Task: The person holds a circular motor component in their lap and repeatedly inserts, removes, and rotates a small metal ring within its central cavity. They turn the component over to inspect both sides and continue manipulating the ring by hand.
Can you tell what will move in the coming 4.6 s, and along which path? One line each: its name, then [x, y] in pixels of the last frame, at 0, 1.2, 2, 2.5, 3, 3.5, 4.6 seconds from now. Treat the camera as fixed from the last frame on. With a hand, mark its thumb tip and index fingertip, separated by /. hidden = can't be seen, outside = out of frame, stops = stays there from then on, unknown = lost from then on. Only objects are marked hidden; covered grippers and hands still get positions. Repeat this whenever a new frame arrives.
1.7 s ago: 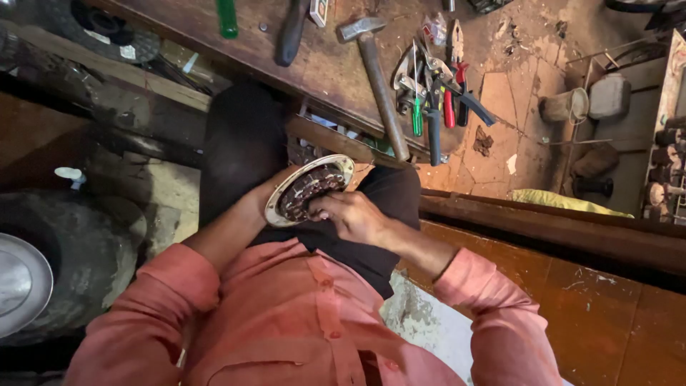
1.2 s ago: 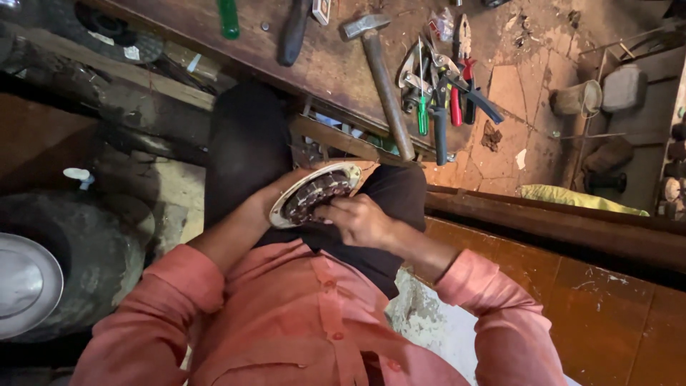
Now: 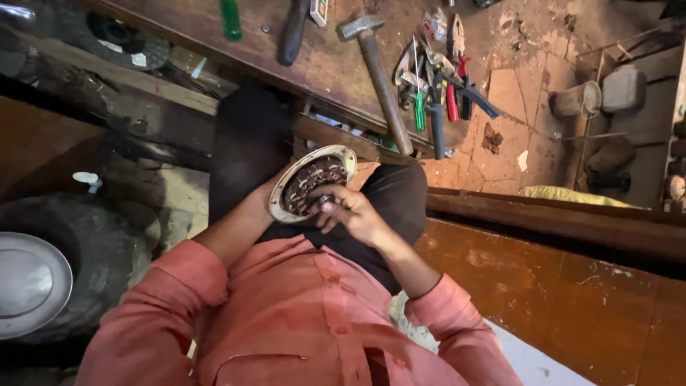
round motor stator in cream housing: [313, 183] [309, 179] [304, 175] [311, 177] [309, 170] [304, 165] [318, 160]
small metal ring bearing: [325, 202] [322, 200] [315, 199] [321, 201] [322, 189] [324, 190] [328, 171]
left hand: [323, 168]/[340, 167] [319, 177]/[336, 163] [317, 174]/[336, 164] [317, 171]/[336, 164] [310, 149]/[329, 144] [300, 146]/[318, 142] [323, 148]/[341, 127]
right hand: [324, 206]/[313, 195] [329, 202]/[314, 199] [330, 202]/[304, 194] [327, 198]/[310, 190] [330, 197]/[331, 177] [325, 195]/[326, 177] [377, 185]/[372, 145]

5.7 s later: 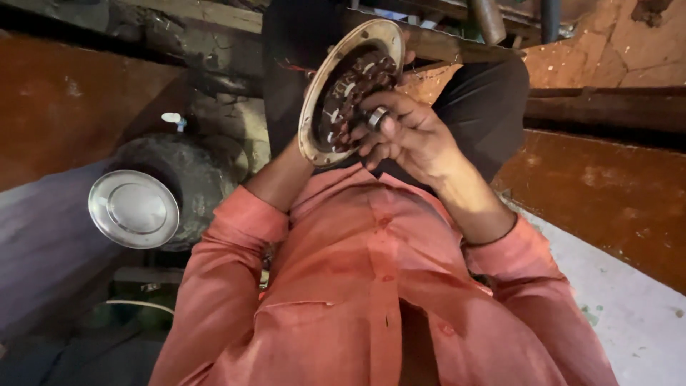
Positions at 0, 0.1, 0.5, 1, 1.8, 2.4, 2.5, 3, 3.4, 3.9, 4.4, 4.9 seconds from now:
round motor stator in cream housing: [350, 92] [351, 91] [351, 94] [359, 91] [375, 86] [404, 104] [399, 100] [382, 99] [383, 100] [392, 118] [381, 98] [383, 106]
small metal ring bearing: [377, 118] [377, 117] [376, 120] [385, 119] [402, 114] [425, 131] [419, 127] [400, 127] [403, 129] [404, 150] [402, 124] [404, 134]
left hand: [337, 65]/[394, 54] [339, 66]/[393, 52] [348, 60]/[394, 40] [350, 79]/[400, 50] [389, 99]/[392, 63] [400, 113]/[417, 87] [399, 108]/[415, 85] [379, 97]/[396, 80] [377, 97]/[395, 83] [387, 110]/[407, 104] [371, 92]/[392, 87] [369, 93]/[392, 91]
right hand: [390, 119]/[369, 103] [387, 122]/[366, 106] [375, 126]/[366, 115] [381, 123]/[371, 114] [404, 124]/[393, 96] [428, 130]/[413, 121] [424, 132]/[409, 118] [402, 128]/[385, 120] [400, 130]/[389, 124] [422, 159]/[393, 145] [405, 127]/[391, 110] [399, 135]/[390, 126]

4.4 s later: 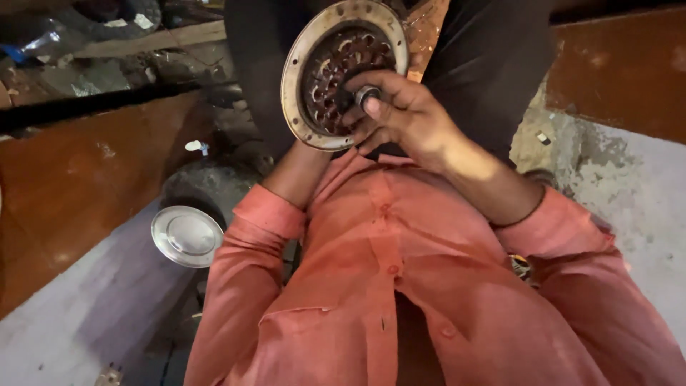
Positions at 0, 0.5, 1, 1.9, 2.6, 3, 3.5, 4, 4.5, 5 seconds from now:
round motor stator in cream housing: [345, 74] [352, 81] [353, 83] [351, 81] [359, 87] [360, 89] [358, 88] stops
small metal ring bearing: [368, 99] [377, 106] [377, 114] [378, 102] [385, 111] [387, 111] [385, 113] [384, 113] [382, 111] [378, 111]
left hand: [340, 68]/[363, 53] [339, 69]/[364, 57] [345, 68]/[371, 62] [334, 74]/[362, 76] [343, 81]/[376, 82] [342, 81]/[374, 81] [342, 82]/[375, 81] [341, 81]/[373, 78] [341, 82]/[374, 78] [343, 87]/[374, 79]
right hand: [370, 102]/[352, 87] [372, 109]/[360, 103] [375, 115]/[357, 108] [386, 102]/[365, 88] [383, 111]/[371, 103] [395, 101]/[373, 104] [388, 108]/[368, 105] [380, 117]/[367, 103] [389, 99]/[367, 105] [373, 120]/[363, 100]

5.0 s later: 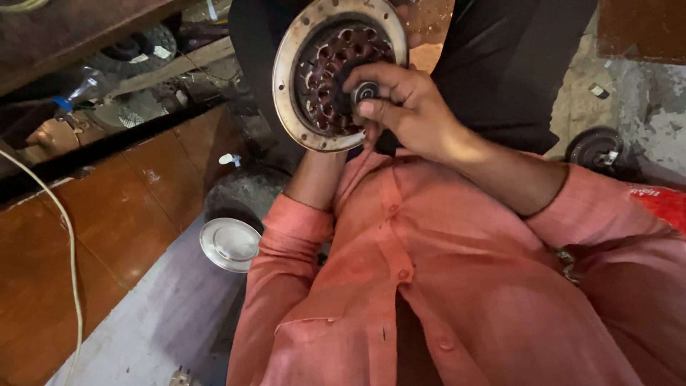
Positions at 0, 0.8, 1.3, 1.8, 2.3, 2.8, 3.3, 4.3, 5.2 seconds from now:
left hand: [333, 74]/[365, 57] [335, 72]/[365, 49] [346, 80]/[360, 50] [344, 78]/[360, 49] [341, 77]/[358, 48] [339, 76]/[358, 48] [337, 77]/[358, 50] [329, 80]/[354, 54] [324, 83]/[351, 58]
right hand: [362, 104]/[348, 86] [359, 105]/[345, 84] [367, 83]/[350, 82] [371, 86]/[358, 82] [370, 90]/[356, 92] [371, 86]/[358, 88] [373, 86]/[360, 85] [362, 107]/[353, 79] [358, 104]/[347, 80]

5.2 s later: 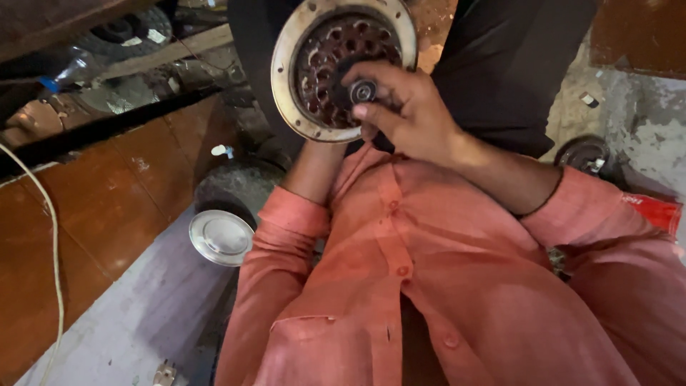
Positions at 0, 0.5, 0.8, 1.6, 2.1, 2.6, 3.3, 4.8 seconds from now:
round motor stator in cream housing: [344, 64] [344, 66] [338, 64] [338, 64] [337, 61] [339, 61] [287, 67] [316, 56]
small metal ring bearing: [362, 92] [364, 93] [360, 88] [356, 94] [355, 94] [357, 90] [339, 148] hidden
left hand: [320, 83]/[348, 60] [316, 79]/[348, 56] [313, 81]/[346, 58] [301, 89]/[335, 68] [298, 90]/[333, 70] [293, 95]/[329, 75] [288, 98]/[326, 79] [233, 98]/[262, 57]
right hand: [358, 107]/[347, 82] [369, 78]/[351, 82] [360, 106]/[344, 77] [361, 96]/[342, 85] [354, 107]/[342, 83] [363, 83]/[345, 83] [334, 153]/[320, 149] outside

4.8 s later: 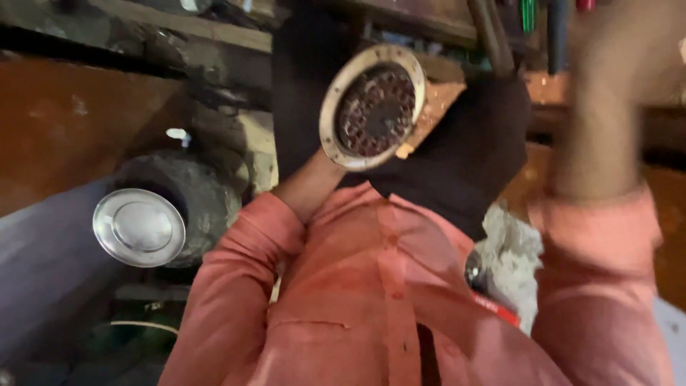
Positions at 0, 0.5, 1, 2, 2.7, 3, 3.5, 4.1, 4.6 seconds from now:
round motor stator in cream housing: [372, 107] [367, 104] [353, 103] [310, 102] [325, 116] [323, 112] [334, 112] [578, 120] [599, 142]
piece of brown sandpaper: hidden hidden hidden hidden [434, 52] [409, 86] [452, 104] [644, 147] outside
left hand: [285, 101]/[328, 85] [316, 106]/[360, 93] [327, 108]/[372, 97] [299, 70]/[353, 66] [308, 89]/[348, 75] [309, 88]/[345, 68] [295, 86]/[331, 49] [575, 52]/[639, 2] [596, 77]/[654, 25]
right hand: outside [553, 144]/[543, 136] [556, 91]/[544, 85] [457, 45]/[455, 26] [435, 67]/[439, 54] [410, 94]/[405, 82] [449, 122]/[452, 92] [645, 145]/outside outside

